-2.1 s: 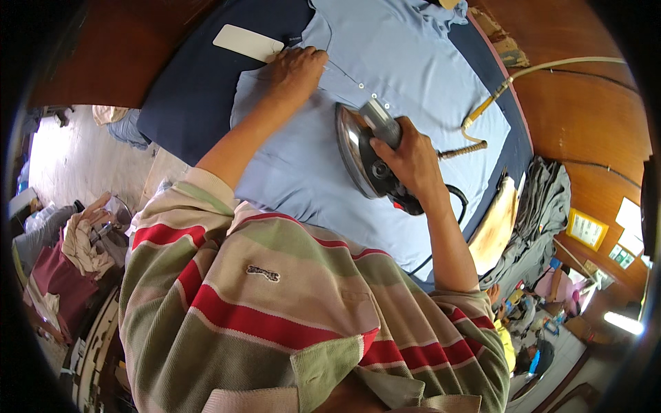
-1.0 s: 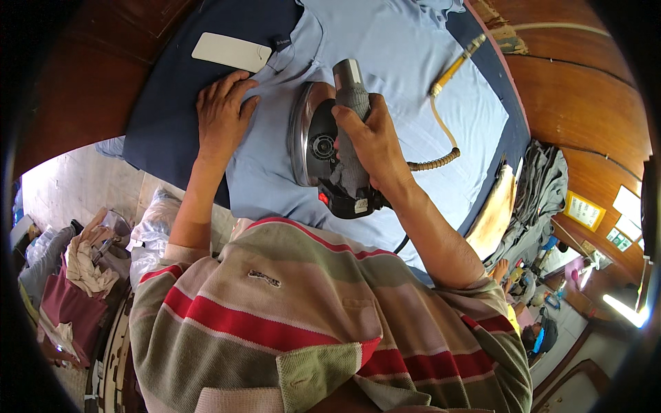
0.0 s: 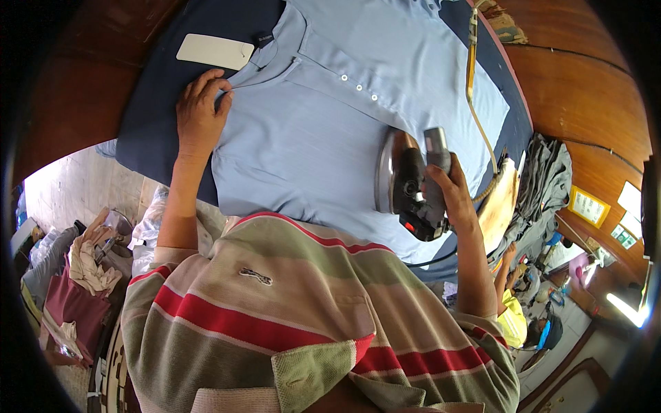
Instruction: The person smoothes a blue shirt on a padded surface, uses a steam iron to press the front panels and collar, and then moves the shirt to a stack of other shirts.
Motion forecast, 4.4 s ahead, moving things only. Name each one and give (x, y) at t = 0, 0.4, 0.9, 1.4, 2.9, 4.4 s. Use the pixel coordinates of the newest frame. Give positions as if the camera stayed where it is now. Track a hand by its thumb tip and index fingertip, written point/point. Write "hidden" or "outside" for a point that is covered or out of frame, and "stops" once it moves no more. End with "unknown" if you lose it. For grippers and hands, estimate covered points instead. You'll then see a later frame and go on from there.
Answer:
steam iron: (413, 186) (465, 203) (440, 137) (447, 140) (322, 62) (501, 212)
left hand: (228, 95)/(225, 86) (239, 88)/(236, 72) (319, 79)/(331, 47) (359, 136)/(369, 105) (414, 164)/(414, 133) (320, 204)/(319, 187)
right hand: (431, 165)/(431, 157) (492, 193)/(492, 191) (444, 127)/(452, 117) (460, 126)/(463, 113) (326, 62)/(315, 35) (511, 188)/(530, 185)

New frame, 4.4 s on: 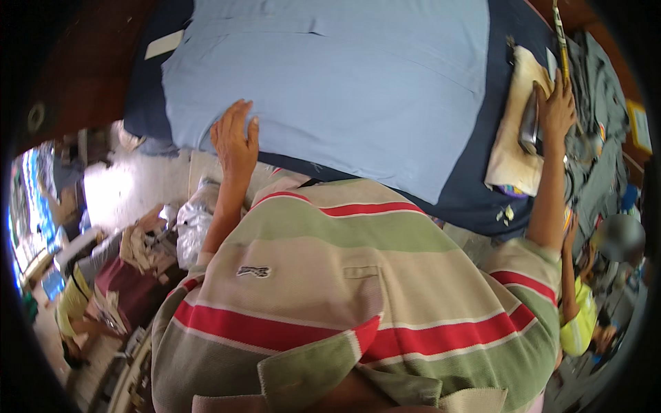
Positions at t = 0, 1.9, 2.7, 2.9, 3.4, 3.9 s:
light blue shirt with white tag: (330, 72) (306, 51) (84, 219) (62, 233) (54, 219) (62, 196)
left hand: (257, 122)/(250, 105) (257, 156)/(257, 164) (73, 301)/(70, 296) (67, 318)/(65, 318) (59, 304)/(56, 304) (60, 264)/(59, 264)
right hand: (534, 80)/(558, 71) outside unknown

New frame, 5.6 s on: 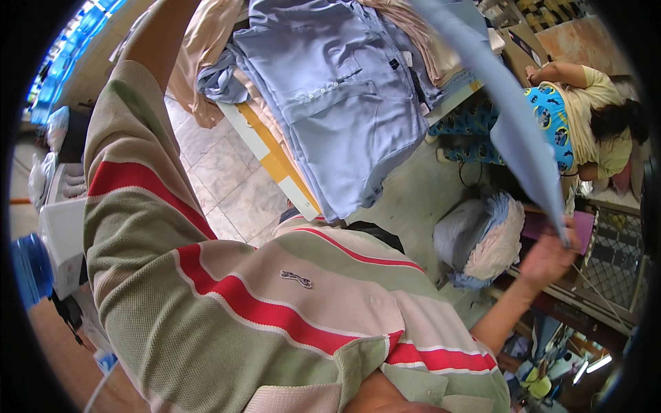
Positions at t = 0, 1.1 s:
light blue shirt with white tag: (508, 108) (328, 94)
left hand: outside (306, 13)/(319, 0)
right hand: (561, 238)/(566, 230) (369, 178)/(366, 173)

